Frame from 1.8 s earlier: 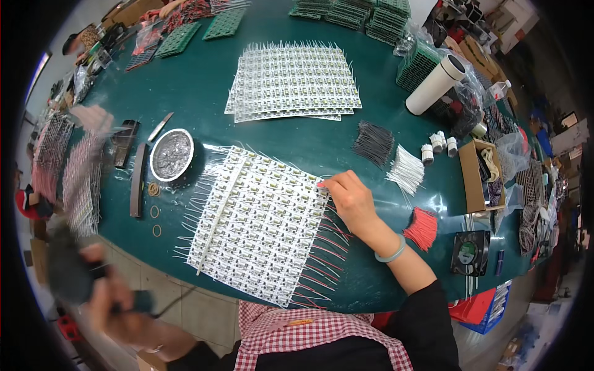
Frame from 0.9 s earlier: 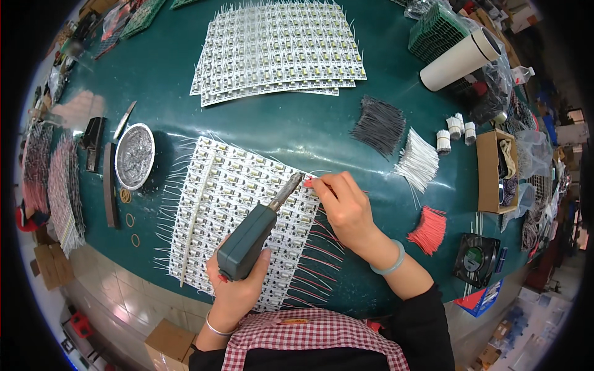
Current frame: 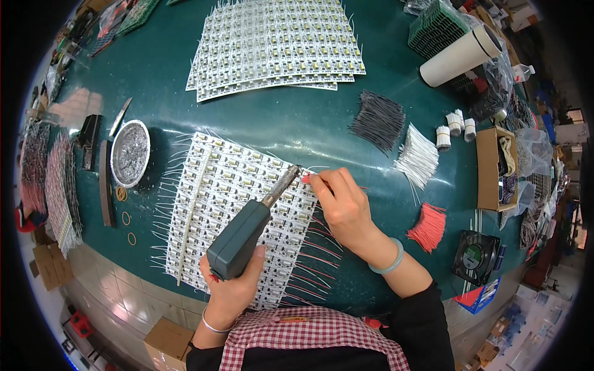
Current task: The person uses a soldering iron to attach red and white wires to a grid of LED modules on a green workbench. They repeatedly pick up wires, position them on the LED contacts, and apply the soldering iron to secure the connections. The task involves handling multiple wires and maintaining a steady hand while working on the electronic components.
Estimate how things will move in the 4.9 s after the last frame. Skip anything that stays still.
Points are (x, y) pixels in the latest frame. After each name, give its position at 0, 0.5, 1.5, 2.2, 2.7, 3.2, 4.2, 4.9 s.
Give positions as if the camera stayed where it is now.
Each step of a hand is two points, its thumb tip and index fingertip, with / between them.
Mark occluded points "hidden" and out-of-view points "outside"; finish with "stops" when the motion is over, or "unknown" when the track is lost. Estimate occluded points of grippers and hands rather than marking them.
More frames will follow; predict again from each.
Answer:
dark green soldering gun: (248, 226) (238, 230) (254, 236) (247, 238) (254, 235) (255, 234) (225, 254) (252, 248)
small bunch of red wires: (307, 179) (345, 192) (303, 191) (302, 190) (303, 190) (302, 191) (302, 204) (300, 205)
left hand: (262, 249)/(254, 242) (254, 253)/(243, 243) (260, 258)/(252, 250) (256, 261)/(248, 250) (259, 258)/(251, 252) (258, 256)/(250, 254) (240, 277)/(227, 263) (256, 269)/(251, 263)
right hand: (320, 192)/(316, 178) (361, 213)/(354, 191) (318, 207)/(312, 188) (317, 205)/(310, 187) (317, 204)/(311, 188) (316, 203)/(312, 186) (318, 218)/(309, 201) (315, 217)/(307, 200)

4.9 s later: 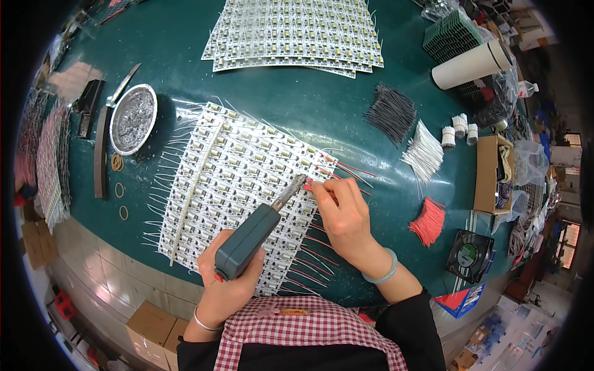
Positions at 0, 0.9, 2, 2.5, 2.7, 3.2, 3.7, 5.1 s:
dark green soldering gun: (256, 228) (256, 228) (154, 235) (160, 221) (213, 240) (246, 242) (240, 240) (249, 241)
small bunch of red wires: (308, 187) hidden (309, 187) (314, 189) (309, 198) (303, 197) (298, 200) (304, 198)
left hand: (259, 251)/(254, 244) (260, 251)/(253, 248) (176, 246)/(154, 230) (185, 245)/(165, 223) (229, 266)/(213, 246) (254, 265)/(247, 252) (252, 264)/(242, 250) (255, 264)/(249, 256)

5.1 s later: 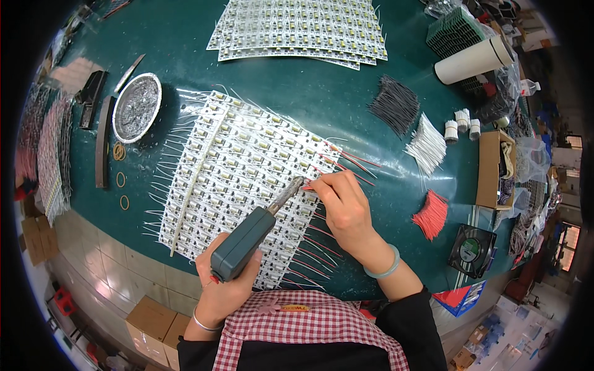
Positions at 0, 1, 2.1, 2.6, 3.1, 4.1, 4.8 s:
dark green soldering gun: (251, 231) (239, 241) (241, 242) (233, 246) (242, 252) (237, 254) (234, 260)
small bunch of red wires: (307, 187) (303, 200) (299, 200) (300, 212) (296, 210) (294, 210) (292, 222)
left hand: (257, 254)/(251, 246) (249, 265)/(240, 249) (248, 265)/(242, 257) (242, 269)/(234, 254) (247, 274)/(240, 263) (244, 275)/(237, 264) (241, 281)/(234, 268)
right hand: (319, 196)/(317, 183) (319, 211)/(313, 195) (315, 211)/(309, 195) (314, 224)/(311, 207) (310, 223)/(305, 206) (308, 222)/(304, 206) (306, 234)/(300, 219)

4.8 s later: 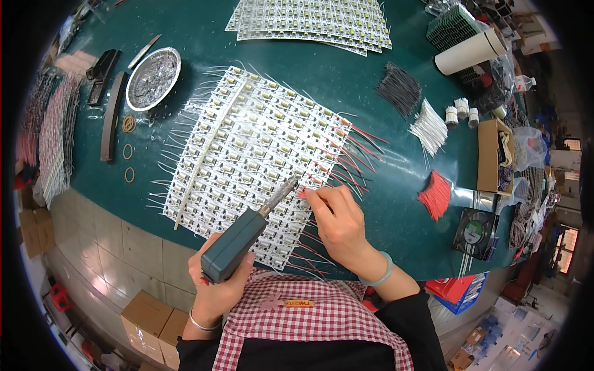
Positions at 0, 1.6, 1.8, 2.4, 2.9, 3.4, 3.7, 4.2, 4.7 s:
dark green soldering gun: (243, 232) (243, 236) (239, 238) (231, 239) (239, 246) (238, 248) (234, 249) (229, 254) (236, 256)
small bunch of red wires: (303, 195) (300, 194) (300, 195) (300, 204) (296, 205) (294, 205) (293, 205) (291, 216) (291, 215)
left hand: (249, 255)/(242, 240) (250, 258)/(242, 246) (247, 259)/(239, 244) (244, 262)/(234, 247) (245, 266)/(238, 256) (245, 267)/(239, 259) (242, 268)/(235, 256) (237, 274)/(230, 259) (241, 275)/(234, 265)
right hand: (317, 208)/(312, 191) (313, 206)/(310, 190) (313, 206)/(310, 190) (311, 216)/(309, 200) (309, 217)/(305, 202) (308, 218)/(304, 201) (308, 217)/(304, 202) (304, 227)/(298, 214) (305, 225)/(299, 212)

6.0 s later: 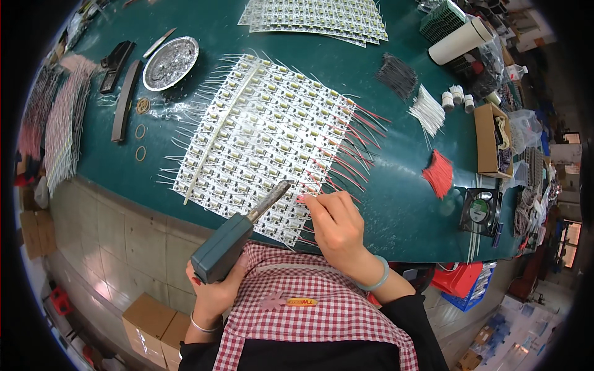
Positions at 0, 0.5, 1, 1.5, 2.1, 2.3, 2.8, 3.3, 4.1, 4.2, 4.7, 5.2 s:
dark green soldering gun: (231, 236) (237, 241) (240, 242) (233, 246) (231, 252) (233, 255) (237, 254) (227, 257) (233, 265) (233, 266) (225, 267) (225, 272)
small bunch of red wires: (302, 199) (298, 202) (298, 202) (296, 200) (292, 212) (291, 213) (292, 214) (290, 215) (288, 223) (288, 224) (288, 223) (285, 234)
left hand: (246, 258)/(237, 244) (246, 263)/(238, 250) (247, 263)/(241, 254) (243, 265)/(236, 255) (241, 272)/(233, 260) (241, 274)/(234, 263) (242, 272)/(236, 265) (240, 276)/(230, 264) (239, 283)/(233, 274) (240, 282)/(234, 275) (234, 284)/(228, 274) (234, 288)/(226, 279)
right hand: (315, 213)/(310, 195) (312, 213)/(305, 197) (311, 213)/(304, 199) (311, 213)/(303, 198) (307, 223)/(299, 209) (307, 223)/(299, 209) (306, 224)/(299, 209) (305, 225)/(298, 211) (301, 233)/(295, 220) (301, 234)/(295, 220) (300, 232)/(295, 221) (296, 242)/(289, 232)

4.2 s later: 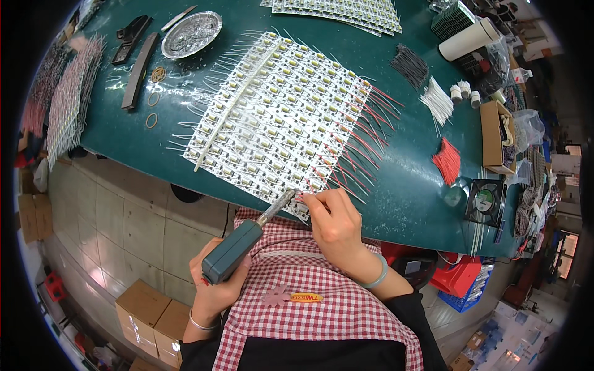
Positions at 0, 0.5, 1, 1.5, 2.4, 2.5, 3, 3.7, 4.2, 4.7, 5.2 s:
dark green soldering gun: (240, 240) (232, 242) (231, 247) (236, 250) (197, 227) (191, 217) (191, 175) (220, 123) (255, 95) (252, 102) (297, 110)
small bunch of red wires: (301, 198) (300, 198) (297, 209) (298, 209) (323, 216) (369, 198) hidden hidden hidden hidden hidden
small bunch of white wires: hidden hidden hidden hidden hidden hidden (434, 106) (432, 109) (419, 81) (390, 83) (358, 87)
left hand: (246, 258)/(241, 250) (240, 261)/(234, 250) (239, 266)/(232, 256) (242, 268)/(235, 259) (218, 247)/(204, 228) (214, 237)/(200, 218) (215, 198)/(197, 175) (248, 152)/(230, 123) (284, 126)/(257, 92) (272, 131)/(249, 98) (307, 131)/(295, 119)
right hand: (313, 210)/(309, 195) (312, 209)/(308, 195) (308, 219)/(302, 206) (307, 217)/(302, 206) (338, 224)/(332, 213) (381, 204)/(378, 195) (439, 113)/(441, 106) (438, 110)/(440, 107) (432, 95)/(429, 84) (390, 100)/(389, 94) (367, 107)/(363, 87)

